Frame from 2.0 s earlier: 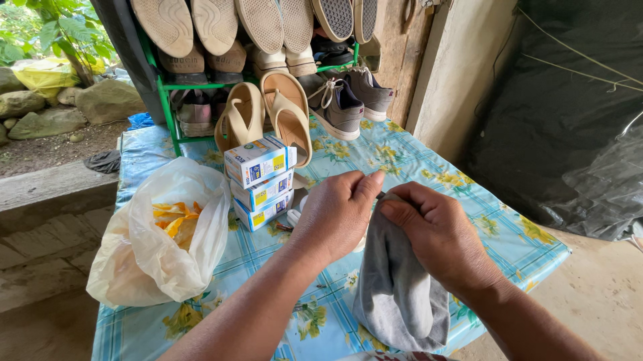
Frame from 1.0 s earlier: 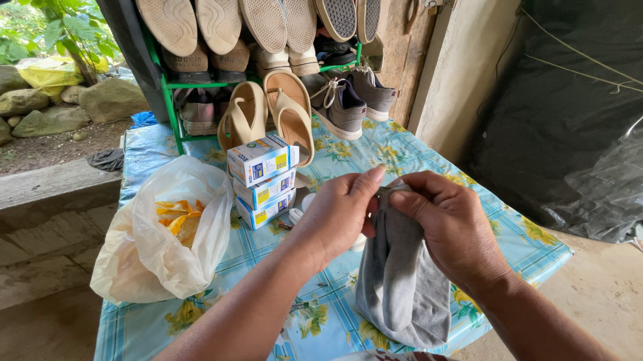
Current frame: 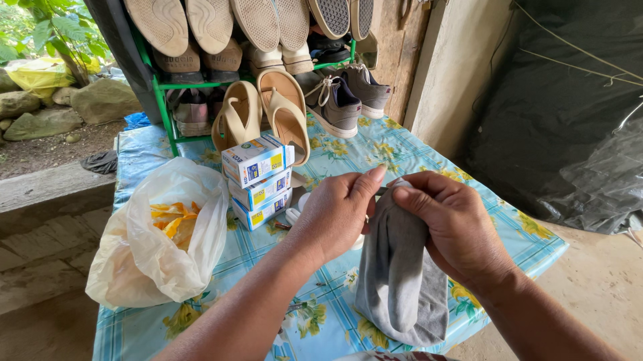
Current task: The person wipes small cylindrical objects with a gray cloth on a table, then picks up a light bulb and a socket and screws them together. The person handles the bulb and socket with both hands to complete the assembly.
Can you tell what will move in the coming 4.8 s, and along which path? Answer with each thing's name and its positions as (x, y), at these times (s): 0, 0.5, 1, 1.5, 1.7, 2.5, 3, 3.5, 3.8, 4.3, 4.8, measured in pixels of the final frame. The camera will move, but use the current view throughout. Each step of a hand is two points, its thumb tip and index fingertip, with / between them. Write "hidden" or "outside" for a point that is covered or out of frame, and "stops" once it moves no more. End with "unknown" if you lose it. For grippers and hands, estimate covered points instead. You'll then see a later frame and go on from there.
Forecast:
gray cloth: (400, 269) (396, 271) (394, 269) (395, 269) (394, 268) (390, 277) (390, 282) (395, 275) (396, 274) (395, 273) (399, 269)
left hand: (383, 168)/(369, 213) (384, 182)/(366, 191) (367, 172)/(369, 210) (373, 186)/(369, 196) (366, 172)/(363, 202) (369, 192)/(352, 210) (357, 189)/(359, 215) (371, 193)/(373, 208) (373, 205)/(376, 206) (367, 213)/(373, 204) (365, 210)/(369, 198)
right hand: (405, 190)/(392, 186) (401, 187)/(389, 201) (393, 187)/(375, 206) (398, 189)/(383, 194) (389, 198)/(375, 196) (391, 198)/(369, 210) (372, 212)/(362, 218) (393, 192)/(376, 207) (397, 189)/(382, 203) (401, 188)/(383, 202) (416, 181)/(394, 187)

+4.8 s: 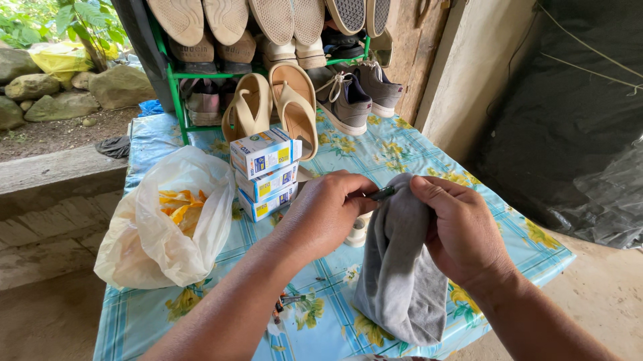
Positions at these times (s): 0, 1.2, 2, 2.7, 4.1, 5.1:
gray cloth: (400, 266) (403, 272) (400, 267) (392, 273) (387, 278) (383, 280)
small dark battery: (381, 194) (391, 203) (377, 200) hidden (360, 192) hidden
left hand: (368, 206)/(374, 194) (384, 212)/(399, 195) (372, 208)/(377, 198) (368, 214)/(373, 205) (364, 198)/(360, 195) (360, 205)/(350, 207)
right hand: (422, 180)/(400, 184) (413, 184)/(400, 193) (397, 187)/(384, 192) (391, 186)/(377, 197) (375, 204)/(369, 190) (373, 217)/(366, 190)

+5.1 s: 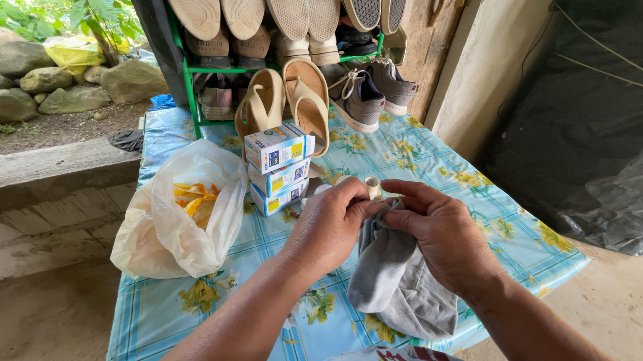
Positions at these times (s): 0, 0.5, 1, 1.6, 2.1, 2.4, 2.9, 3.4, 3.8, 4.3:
gray cloth: (398, 279) (397, 286) (397, 288) (393, 289) (388, 292) (387, 291) (385, 294) stops
small dark battery: hidden hidden hidden hidden hidden hidden (332, 222) (314, 251) (288, 284) (281, 304)
left hand: (377, 203)/(366, 204) (365, 200)/(359, 218) (359, 210)/(364, 199) (355, 210)/(352, 209) (352, 219)/(349, 218) (348, 225)/(338, 232) (336, 223)/(329, 217) (319, 232)/(316, 226) (290, 266)/(286, 263) (278, 288)/(276, 289)
right hand: (389, 215)/(382, 188) (382, 222)/(373, 208) (383, 224)/(379, 211) (375, 225)/(371, 211) (365, 228)/(362, 214) (359, 238)/(358, 223) (352, 241)/(348, 227) (352, 250)/(345, 239) (357, 254)/(345, 247) (360, 256)/(348, 249)

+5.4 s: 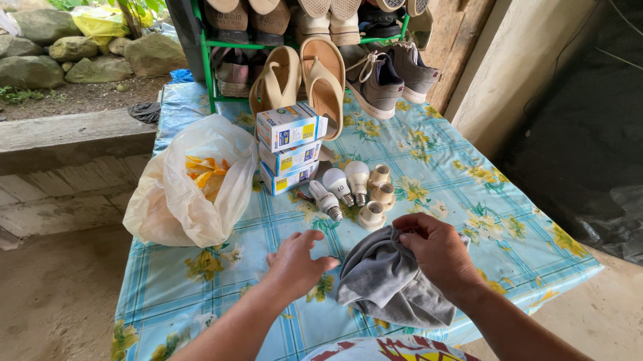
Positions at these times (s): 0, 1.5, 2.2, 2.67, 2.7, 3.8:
gray cloth: (394, 281) (408, 285) (405, 289) (399, 292) (399, 292) (354, 231)
left hand: (335, 264)/(321, 237) (379, 340)/(384, 260) (382, 342)/(393, 264) (378, 343)/(386, 265) (378, 343)/(386, 265) (358, 270)/(356, 202)
right hand: (402, 235)/(392, 226) (407, 328)/(411, 257) (404, 315)/(412, 261) (406, 317)/(404, 270) (405, 314)/(401, 273) (362, 225)/(343, 229)

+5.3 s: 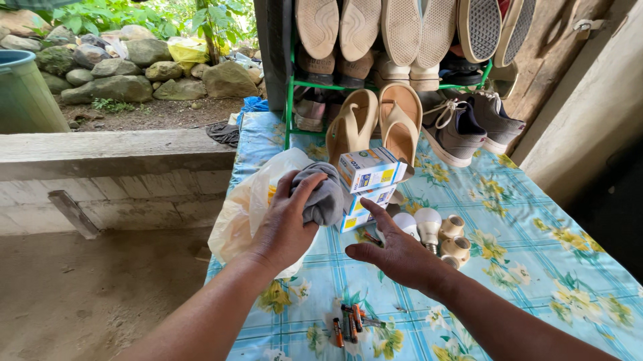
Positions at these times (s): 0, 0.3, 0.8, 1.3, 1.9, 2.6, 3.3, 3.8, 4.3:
gray cloth: (318, 195) (304, 188) (289, 199) (272, 211) (272, 212) (281, 230) stops
left hand: (312, 223)/(321, 176) (294, 212)/(305, 169) (281, 216)/(296, 182) (271, 237)/(291, 198) (280, 236)/(302, 198) (320, 260)/(338, 215) (388, 267)/(394, 220) (431, 270)/(424, 221) (428, 271)/(415, 228)
right hand: (348, 249)/(362, 200) (338, 241)/(355, 195) (335, 240)/(350, 197) (342, 250)/(354, 208) (349, 253)/(363, 215) (375, 288)/(387, 242) (442, 289)/(453, 239) (486, 278)/(488, 232) (491, 281)/(486, 234)

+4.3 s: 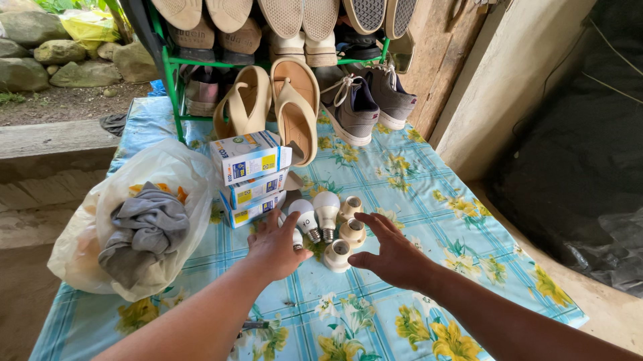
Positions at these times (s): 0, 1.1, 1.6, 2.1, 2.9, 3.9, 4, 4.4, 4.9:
white tube-style CFL bulb: (293, 235) (285, 240) (295, 230) (337, 228) (363, 223) (393, 229) (394, 230) (396, 232) (404, 225)
cream bulb socket: (338, 256) (338, 256) (338, 256) hidden hidden (337, 254) (338, 255) (339, 257) (344, 240)
left hand: (307, 256)/(296, 212) (290, 271)/(291, 232) (302, 268)/(301, 224) (342, 273)/(346, 223) (351, 268)/(357, 216) (331, 263)/(332, 228) (331, 263)/(331, 231) (335, 266)/(339, 243) (347, 252)/(342, 226)
right hand: (352, 262)/(355, 213) (349, 263)/(349, 220) (338, 252)/(343, 217) (351, 226)/(356, 213) (366, 221)/(359, 214) (386, 226)/(384, 222) (386, 227)/(385, 222) (387, 226)/(385, 222) (398, 220)/(393, 216)

